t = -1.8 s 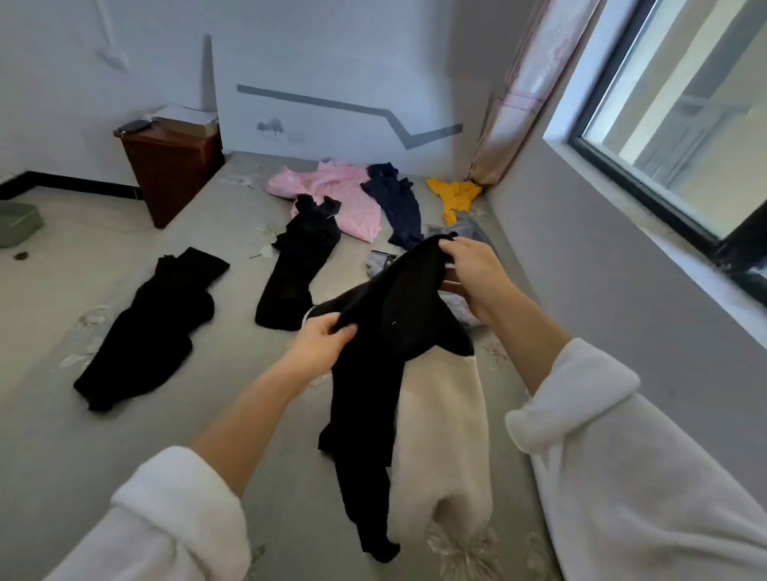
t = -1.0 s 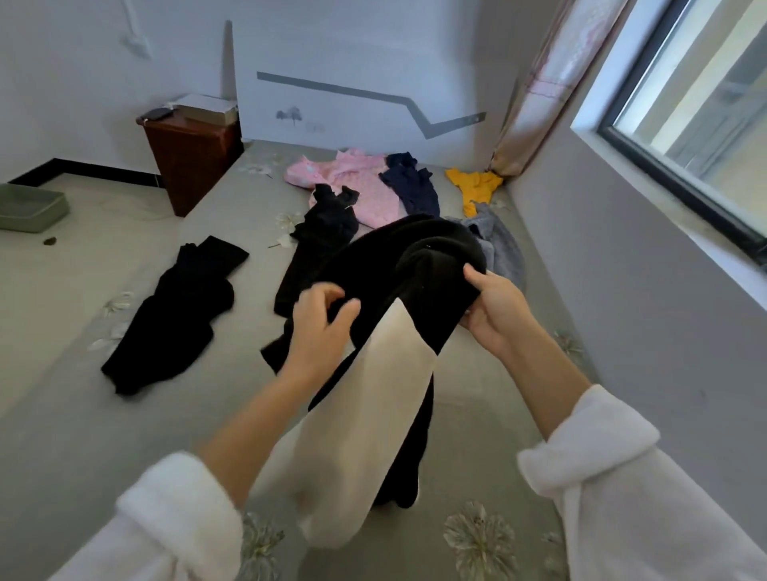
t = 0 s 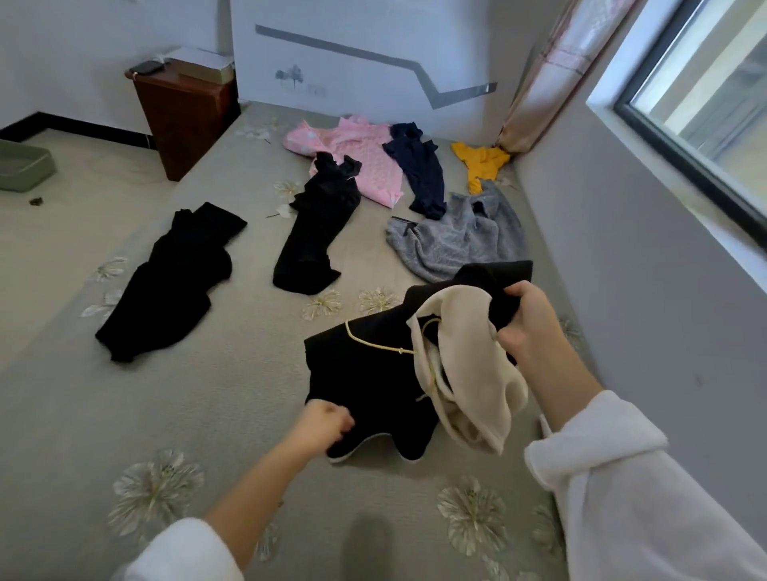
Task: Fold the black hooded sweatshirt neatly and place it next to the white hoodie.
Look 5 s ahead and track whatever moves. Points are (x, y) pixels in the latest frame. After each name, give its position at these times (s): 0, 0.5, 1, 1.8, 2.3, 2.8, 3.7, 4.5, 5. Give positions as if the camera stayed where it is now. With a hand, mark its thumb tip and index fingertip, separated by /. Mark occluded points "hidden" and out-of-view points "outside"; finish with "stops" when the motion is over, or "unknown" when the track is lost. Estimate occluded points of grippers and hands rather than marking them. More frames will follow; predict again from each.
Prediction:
black hoodie with cream hood: (407, 365) (428, 356) (447, 324) (407, 232) (359, 387) (353, 379) (363, 375) (356, 409) (358, 409)
left hand: (350, 412)/(355, 428) (345, 336)/(363, 346) (311, 223)/(313, 229) (247, 166)/(222, 168) (270, 471)/(274, 479) (319, 501)/(319, 496) (333, 494)/(341, 445) (383, 482)/(388, 440) (392, 487)/(385, 439)
right hand: (496, 293)/(487, 283) (543, 281)/(532, 264) (596, 281)/(595, 278) (591, 246)/(580, 233) (442, 471)/(440, 479) (402, 486)/(412, 488) (389, 498)/(391, 467) (458, 424)/(479, 426) (521, 487)/(533, 487)

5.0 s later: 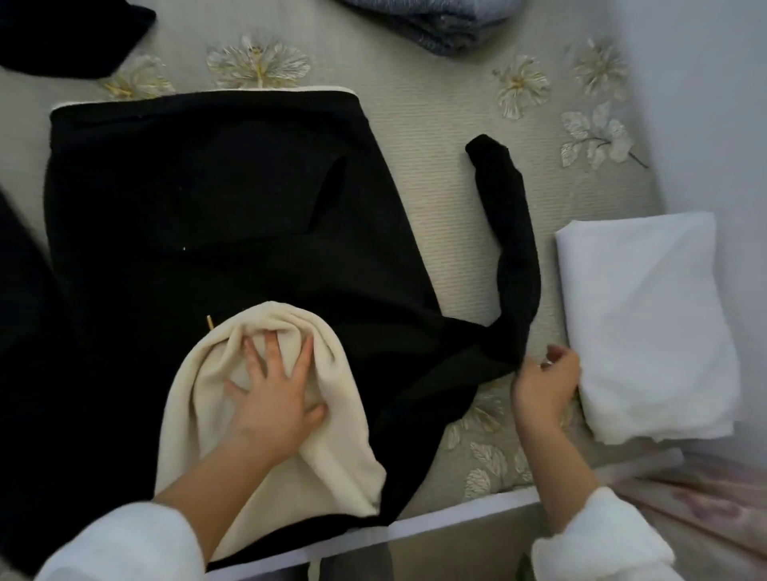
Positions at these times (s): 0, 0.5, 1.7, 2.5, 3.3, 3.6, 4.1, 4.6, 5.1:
black hoodie with cream hood: (246, 294) (254, 292) (260, 322) (238, 305) (226, 241) (236, 251) (225, 285) (208, 301) (205, 310)
left hand: (330, 395)/(306, 330) (332, 395)/(309, 329) (424, 466)/(421, 409) (204, 352)/(211, 317) (24, 91)/(28, 87) (76, 114)/(32, 75) (57, 215)/(35, 180) outside outside
right hand: (529, 355)/(545, 348) (464, 284)/(479, 281) (540, 225)/(558, 200) (313, 303)/(311, 271) (382, 94)/(377, 102) (308, 128)/(337, 94) (232, 218)/(246, 173) (141, 429)/(127, 380) (76, 498)/(34, 451)

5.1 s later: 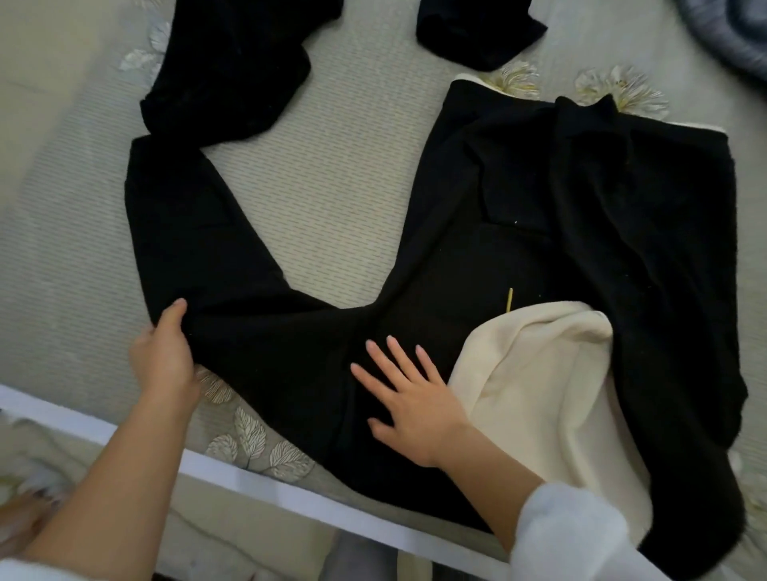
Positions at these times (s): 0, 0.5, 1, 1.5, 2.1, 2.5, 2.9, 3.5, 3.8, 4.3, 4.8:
black hoodie with cream hood: (545, 305) (582, 317) (555, 321) (567, 322) (573, 329) (570, 342) (605, 414) (638, 565) (587, 456) (583, 425) (563, 420)
left hand: (190, 298)/(187, 298) (472, 298)/(460, 273) (478, 428)/(509, 361) (484, 415)/(478, 359) (490, 508)/(506, 435) (435, 495)/(520, 468) (468, 542)/(512, 562) (470, 518)/(488, 512) (460, 317)/(479, 316) (558, 426)/(554, 366) (551, 467)/(539, 396)
right hand: (366, 412)/(350, 356) (536, 351)/(529, 348) (596, 296)/(600, 311) (599, 320)/(658, 274) (595, 504)/(611, 433) (636, 549)/(634, 462) outside/(690, 514) outside (737, 395)/(739, 371) (614, 429)/(630, 371) (604, 452)/(611, 395)

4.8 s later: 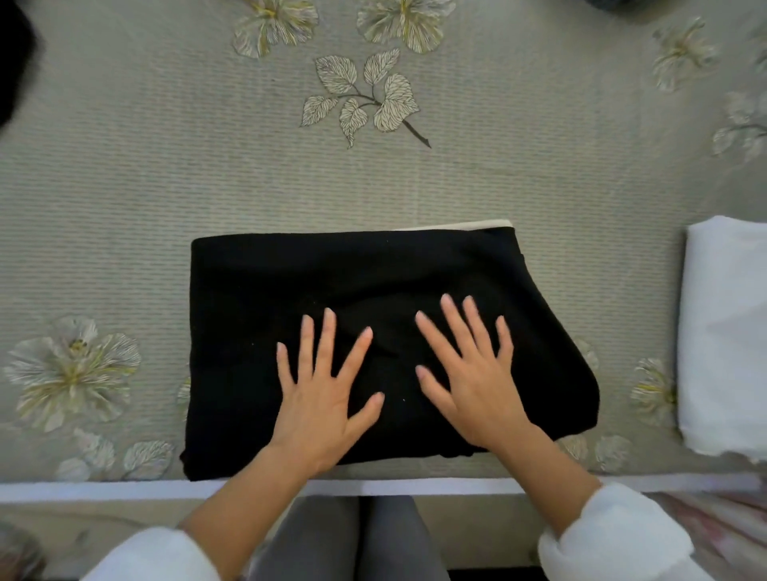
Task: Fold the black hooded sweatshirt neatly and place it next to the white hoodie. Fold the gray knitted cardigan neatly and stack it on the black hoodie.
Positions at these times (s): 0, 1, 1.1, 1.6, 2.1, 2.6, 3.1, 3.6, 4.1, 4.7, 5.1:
black hoodie with cream hood: (383, 347) (365, 331) (367, 327) (375, 326) (430, 321) (604, 343) (642, 314) (611, 310) (653, 323) (744, 282) (744, 282)
gray knitted cardigan: (617, 4) (617, 4) (617, 4) (617, 4) (617, 4) (617, 4) (617, 4) (617, 4) (617, 4) (617, 4) outside
left hand: (378, 393)/(361, 332) (396, 429)/(369, 370) (360, 409)/(327, 356) (227, 376)/(209, 373) (378, 381)/(352, 349) outside outside (766, 421)/outside (693, 336)/(695, 287) (506, 117)/(491, 80) (491, 96)/(474, 63)
right hand: (420, 366)/(422, 313) (443, 379)/(444, 331) (468, 357)/(472, 313) (508, 348)/(528, 330) (610, 437)/(612, 400) outside outside outside outside (600, 145)/(605, 103) outside

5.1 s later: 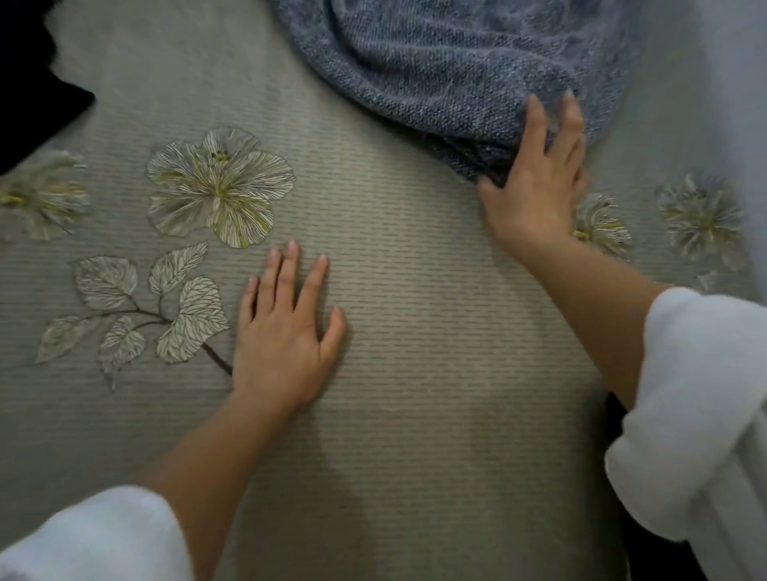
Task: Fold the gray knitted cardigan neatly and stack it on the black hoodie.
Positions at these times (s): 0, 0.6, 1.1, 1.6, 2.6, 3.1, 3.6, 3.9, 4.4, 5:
gray knitted cardigan: (461, 60) (431, 114) (375, 301) outside outside outside outside outside outside outside
left hand: (335, 307)/(317, 256) (326, 304)/(293, 244) (211, 566)/(233, 542) unknown
right hand: (485, 181)/(522, 110) (430, 345)/(429, 326) outside outside unknown

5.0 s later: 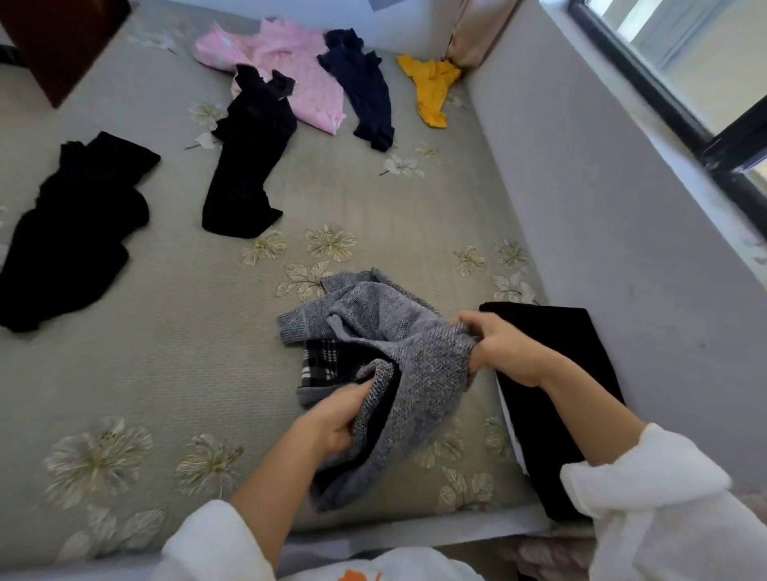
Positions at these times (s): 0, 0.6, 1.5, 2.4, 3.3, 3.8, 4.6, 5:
gray knitted cardigan: (389, 371) (386, 226) (359, 275) (341, 346) (314, 331) (324, 327) (320, 310) (326, 310)
left hand: (392, 382)/(401, 401) (240, 6)/(242, 33) (287, 255)/(285, 252) (268, 392)/(271, 392) (165, 327)/(150, 333) (316, 282)/(309, 291) (284, 272)/(271, 255) (310, 280)/(305, 265)
right hand: (467, 370)/(455, 349) (535, 121)/(557, 114) (464, 290)/(478, 286) (354, 381)/(354, 380) (352, 276)/(347, 274) (329, 253)/(331, 239) (351, 252)/(361, 241) (367, 231)/(370, 242)

